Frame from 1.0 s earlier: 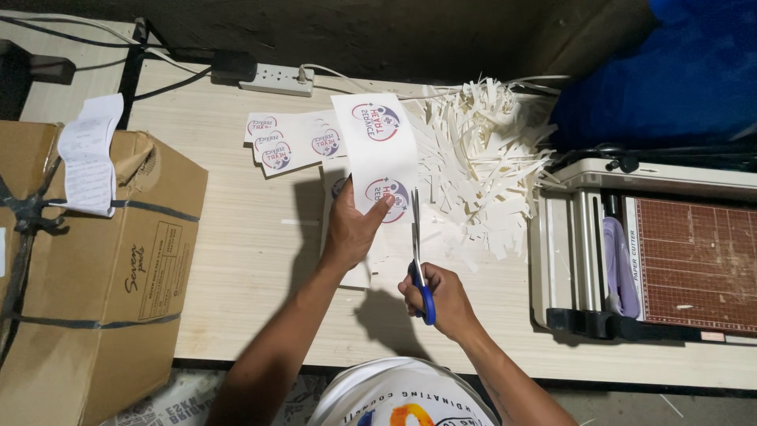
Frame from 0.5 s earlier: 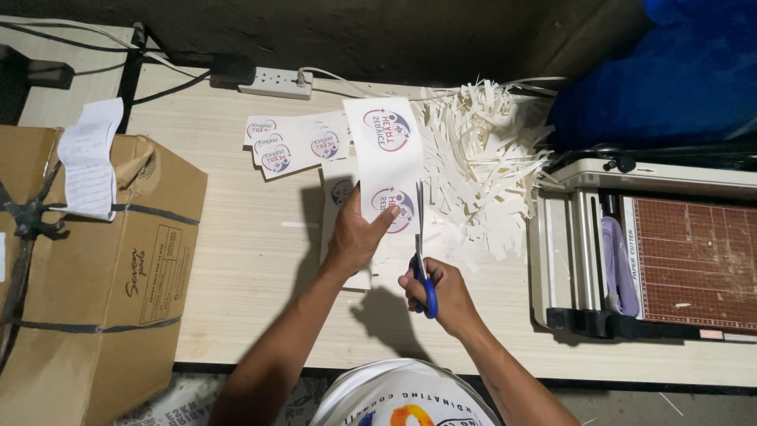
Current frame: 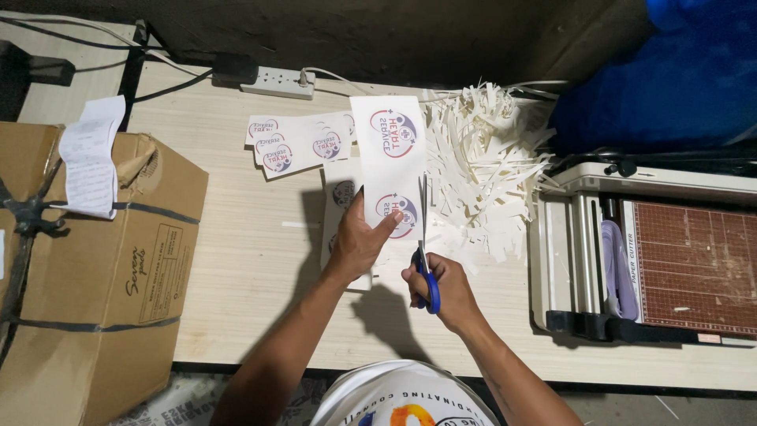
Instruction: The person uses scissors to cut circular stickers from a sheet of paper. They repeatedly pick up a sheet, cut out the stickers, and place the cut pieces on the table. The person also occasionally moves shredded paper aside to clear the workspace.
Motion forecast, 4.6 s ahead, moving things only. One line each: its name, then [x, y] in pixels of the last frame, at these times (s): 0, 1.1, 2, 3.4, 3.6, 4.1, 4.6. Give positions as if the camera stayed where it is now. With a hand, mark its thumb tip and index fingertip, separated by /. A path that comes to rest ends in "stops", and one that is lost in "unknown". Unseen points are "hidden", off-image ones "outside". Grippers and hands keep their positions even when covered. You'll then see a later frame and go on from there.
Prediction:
blue-handled scissors: [423, 245] [433, 237] [446, 216] [500, 192] [496, 196] [430, 239] [413, 249]
white paper strip with two round logos: [389, 168] [405, 180] [416, 188] [403, 229] [397, 205] [342, 198] [341, 192]
left hand: [403, 213]/[392, 190] [410, 230]/[402, 205] [418, 239]/[412, 216] [360, 217]/[373, 200] [357, 221]/[369, 205] [398, 206]/[390, 202] [400, 197]/[397, 192]
right hand: [403, 271]/[411, 279] [410, 256]/[419, 267] [419, 229]/[417, 233] [464, 219]/[470, 214] [457, 214]/[459, 217] [407, 266]/[413, 262] [393, 275]/[401, 276]

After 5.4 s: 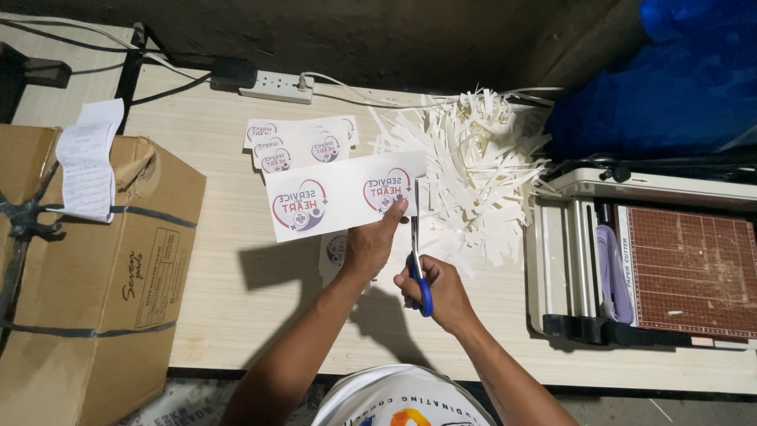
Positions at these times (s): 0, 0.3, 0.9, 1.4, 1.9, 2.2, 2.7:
blue-handled scissors: [416, 250] [422, 242] [429, 236] [468, 221] [418, 263] [417, 258] [419, 253]
white paper strip with two round logos: [345, 196] [353, 204] [356, 202] [412, 184] [383, 145] [392, 148] [396, 147]
left hand: [406, 202]/[401, 199] [411, 213]/[405, 211] [412, 221]/[407, 222] [418, 239]/[413, 235] [391, 198]/[382, 184] [398, 200]/[393, 184] [401, 198]/[393, 181]
right hand: [396, 276]/[405, 283] [401, 268]/[408, 274] [406, 262]/[415, 270] [432, 244]/[435, 241] [400, 288]/[405, 284] [398, 285]/[404, 283] [400, 280]/[408, 289]

